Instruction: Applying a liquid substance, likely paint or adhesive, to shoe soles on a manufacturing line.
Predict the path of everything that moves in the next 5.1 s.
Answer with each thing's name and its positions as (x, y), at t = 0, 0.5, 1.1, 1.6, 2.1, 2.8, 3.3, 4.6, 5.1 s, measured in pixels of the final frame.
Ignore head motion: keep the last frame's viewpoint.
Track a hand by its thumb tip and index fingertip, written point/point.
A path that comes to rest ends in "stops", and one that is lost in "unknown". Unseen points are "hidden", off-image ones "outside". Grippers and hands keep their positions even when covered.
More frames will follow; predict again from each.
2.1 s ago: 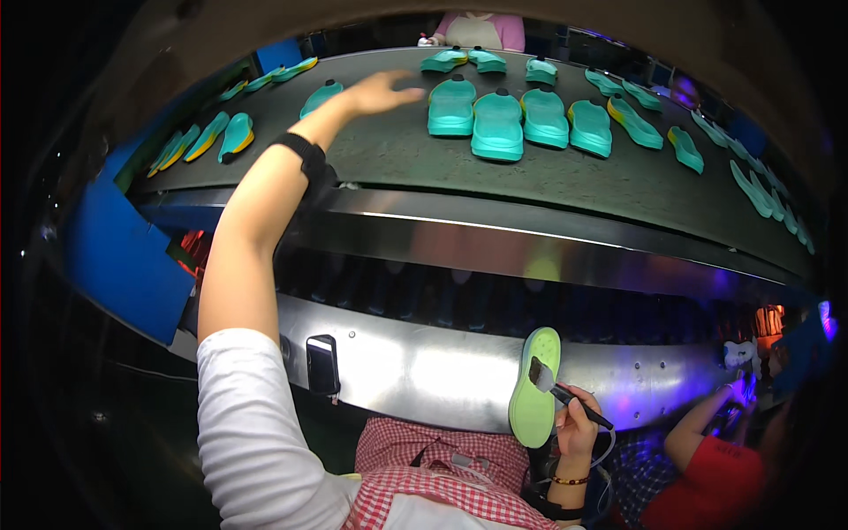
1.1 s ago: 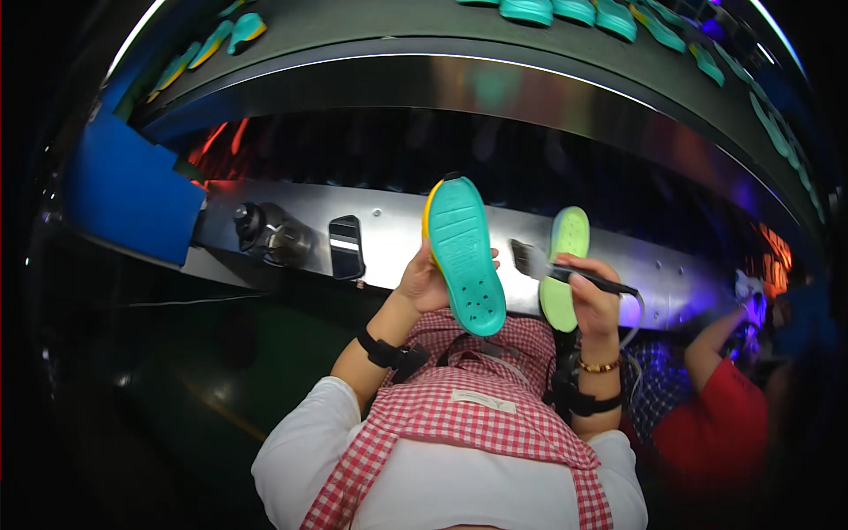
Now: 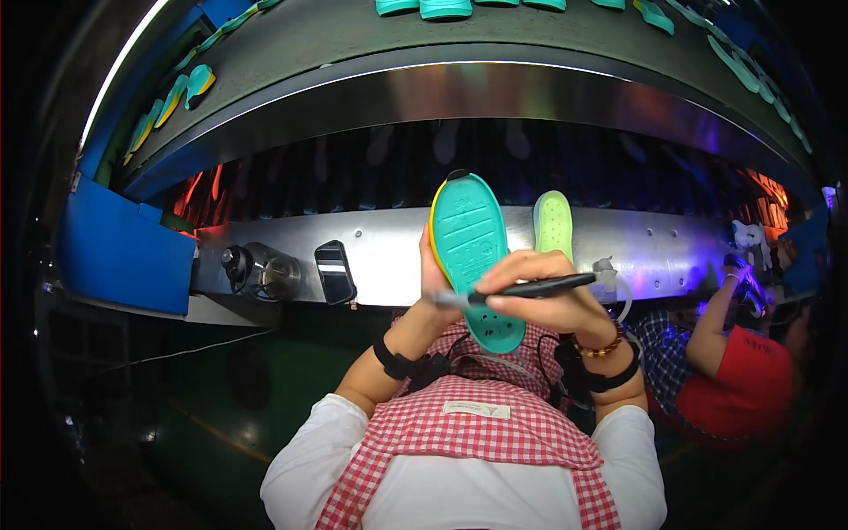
teal and yellow shoe sole: (474, 258) (425, 228) (402, 217) (466, 204) (489, 271) (417, 235) (426, 253) (447, 191) (458, 178)
black-handled glue brush with tube: (519, 290) (524, 305) (520, 309) (528, 297) (539, 327) (539, 309) (503, 341) (501, 301) (505, 334)
left hand: (425, 222)/(484, 210) (361, 217)/(430, 185) (325, 211)/(406, 169) (409, 225)/(456, 216) (459, 249)/(482, 257) (356, 203)/(412, 187) (364, 227)/(432, 208) (390, 215)/(451, 188) (397, 194)/(449, 180)
right hand: (500, 286)/(492, 269) (515, 310)/(509, 297) (512, 319)/(498, 305) (513, 316)/(500, 297) (546, 334)/(522, 329) (527, 325)/(517, 308) (497, 335)/(484, 327) (502, 300)/(489, 279) (500, 340)/(487, 323)

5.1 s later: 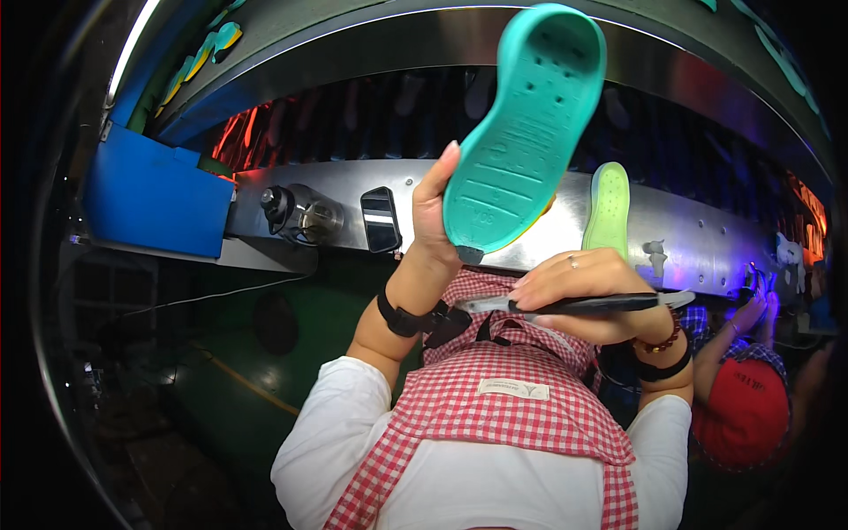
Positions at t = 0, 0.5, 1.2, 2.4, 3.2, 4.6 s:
teal and yellow shoe sole: (523, 135) (547, 234) (516, 202) (235, 25) stops
teal and yellow shoe sole: hidden hidden hidden outside (476, 203) (525, 209)
black-handled glue brush with tube: (556, 305) (585, 296) (576, 258) (640, 229) (598, 236) (594, 276)
left hand: (458, 145)/(513, 136) (523, 201)/(548, 205) (476, 182)/(516, 185) outside (446, 204)/(494, 193) (466, 173)/(543, 173)
right hand: (550, 311)/(540, 292) (587, 302)/(566, 293) (572, 269)/(558, 247) (637, 239)/(639, 215) (594, 244)/(589, 224) (572, 283)/(566, 257)

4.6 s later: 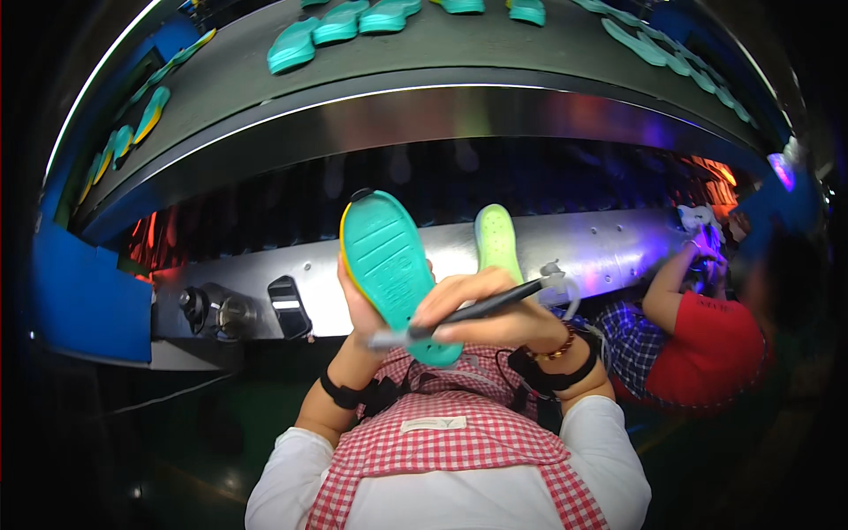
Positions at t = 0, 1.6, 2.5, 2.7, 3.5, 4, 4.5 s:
teal and yellow shoe sole: (395, 272) (424, 261) (371, 275) (360, 282) (336, 266) (343, 234) (351, 216)
black-handled glue brush with tube: (461, 314) (468, 335) (473, 329) (441, 287) (436, 314) (424, 317) (427, 319)
left hand: (338, 253)/(403, 237) (369, 257)/(414, 258) (292, 249)/(347, 253) (300, 247)/(367, 224) (265, 257)/(331, 213) (303, 262)/(356, 226) (299, 244)/(349, 217)
right hand: (443, 325)/(430, 305) (463, 345)/(445, 333) (477, 344)/(460, 330) (436, 302)/(425, 282) (435, 329)/(423, 314) (426, 324)/(413, 306) (424, 326)/(408, 313)

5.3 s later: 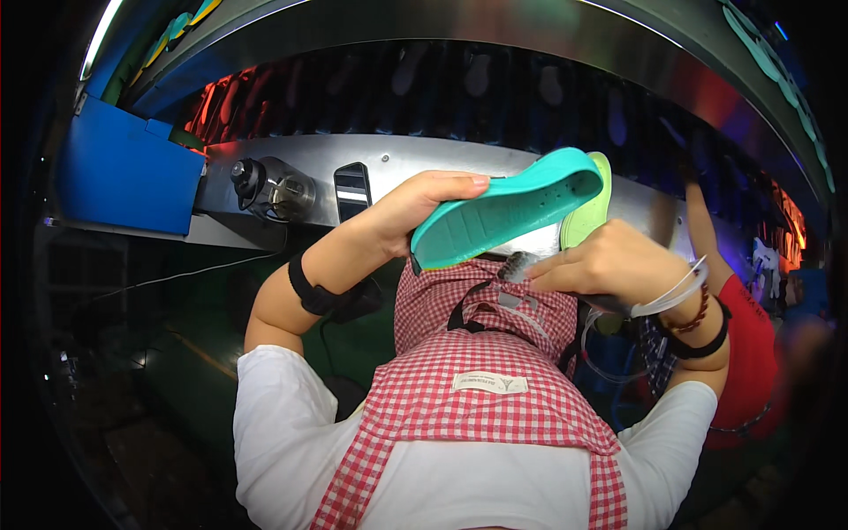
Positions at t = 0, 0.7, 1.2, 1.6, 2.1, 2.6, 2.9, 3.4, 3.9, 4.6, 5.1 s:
teal and yellow shoe sole: (506, 212) (500, 165) (353, 17) outside outside outside outside outside outside outside hidden
teal and yellow shoe sole: hidden hidden outside outside (334, 33) (496, 209) (479, 188) (485, 204) (434, 160) (488, 129) (533, 215)
black-handled glue brush with tube: (570, 286) (581, 179) (625, 198) (617, 208) (615, 208) (553, 171) (514, 216) (534, 260) (545, 266) (543, 258) (566, 276)
left hand: (487, 181)/(508, 193) (461, 156)/(504, 161) (299, 33)/(362, 10) outside (320, 98)/(344, 66) (433, 166)/(517, 169) (426, 164)/(484, 154) (430, 155)/(502, 148) (355, 148)/(452, 119) (416, 162)/(480, 143) (498, 197)/(525, 209)
right hand: (568, 282)/(546, 278) (571, 177)/(562, 163) (639, 215)/(626, 193) (615, 214)/(615, 192) (610, 216)/(608, 195) (540, 173)/(537, 156) (507, 218)/(503, 201) (521, 255)/(512, 231) (539, 268)/(535, 251) (537, 269)/(527, 245) (565, 290)/(552, 278)

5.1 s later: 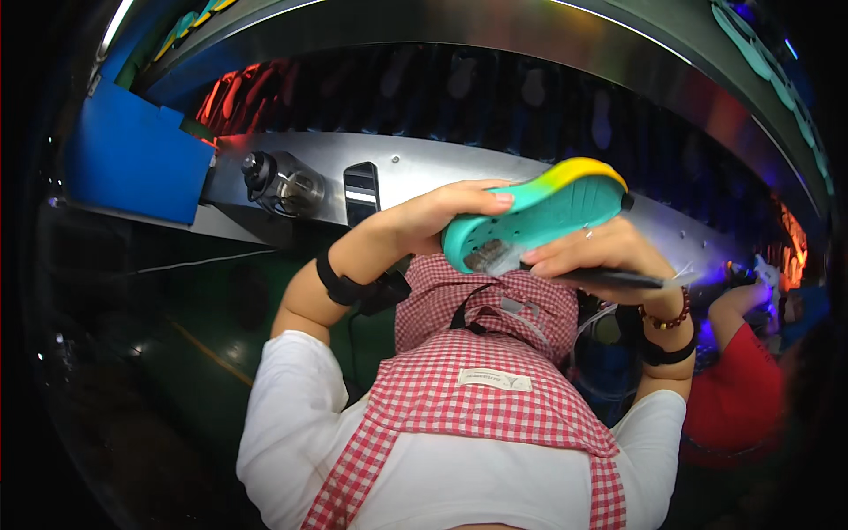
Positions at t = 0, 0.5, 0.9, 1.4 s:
teal and yellow shoe sole: (537, 212) (515, 194) (488, 194) (475, 185)
black-handled glue brush with tube: (567, 272) (593, 228) (572, 226) (550, 220)
left hand: (502, 194)/(529, 208) (446, 160)/(490, 179) (419, 133)/(506, 137) (400, 141)/(487, 125)
right hand: (566, 286)/(553, 272) (591, 257)/(584, 238) (560, 243)/(556, 215) (533, 246)/(528, 222)

